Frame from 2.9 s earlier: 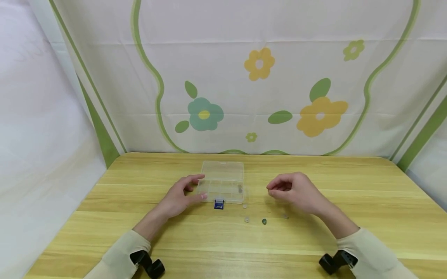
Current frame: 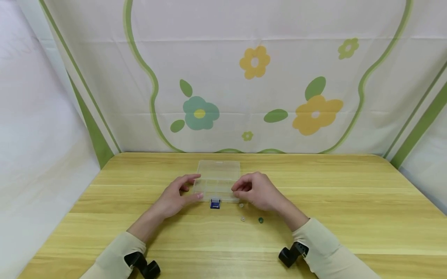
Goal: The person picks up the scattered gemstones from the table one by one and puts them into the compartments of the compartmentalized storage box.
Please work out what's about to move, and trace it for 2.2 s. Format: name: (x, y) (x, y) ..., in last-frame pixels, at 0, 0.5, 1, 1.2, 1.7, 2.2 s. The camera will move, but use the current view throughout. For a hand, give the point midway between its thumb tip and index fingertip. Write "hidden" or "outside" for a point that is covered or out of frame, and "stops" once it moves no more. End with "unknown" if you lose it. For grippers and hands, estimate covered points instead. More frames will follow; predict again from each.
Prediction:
right hand: (234, 195) (234, 195) (234, 196) (235, 194) (241, 187) (246, 184)

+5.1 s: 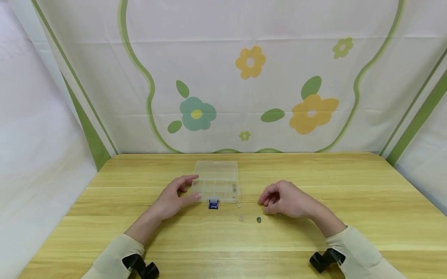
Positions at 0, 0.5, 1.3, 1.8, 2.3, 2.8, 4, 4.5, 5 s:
small amber gemstone: (263, 208) (263, 208) (263, 208) (263, 209) (263, 208) (263, 207) (250, 196) (239, 190) (234, 189)
right hand: (262, 210) (262, 212) (264, 213) (265, 214) (268, 211) (266, 211) (253, 200) (241, 193) (236, 192)

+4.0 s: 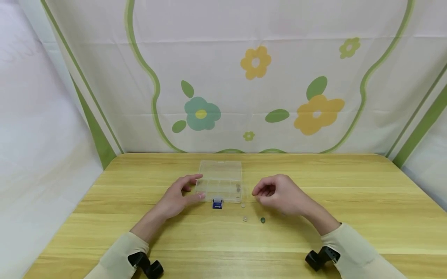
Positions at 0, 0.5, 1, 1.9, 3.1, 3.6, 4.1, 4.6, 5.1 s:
small amber gemstone: (254, 196) (243, 190) (238, 189) (238, 192) (237, 192) (237, 192) (237, 193) hidden hidden
right hand: (257, 201) (245, 193) (240, 192) (238, 195) (238, 195) (237, 195) (237, 196) (239, 195) (256, 194)

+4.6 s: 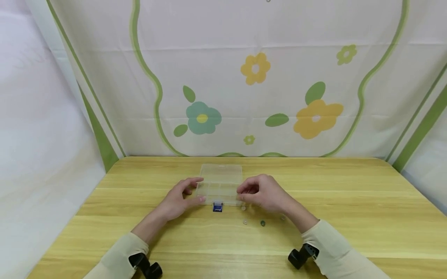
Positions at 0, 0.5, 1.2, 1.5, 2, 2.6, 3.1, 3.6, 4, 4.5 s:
right hand: (239, 198) (256, 196) (279, 199) (284, 201) (285, 215) (282, 221) (282, 222) (282, 221) stops

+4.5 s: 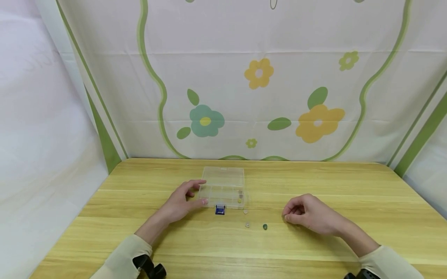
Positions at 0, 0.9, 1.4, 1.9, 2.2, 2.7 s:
small gray gemstone: (284, 218) (279, 210) (265, 196) (252, 189) (246, 186) (237, 184)
right hand: (285, 221) (281, 214) (267, 199) (253, 190) (248, 188) (238, 186)

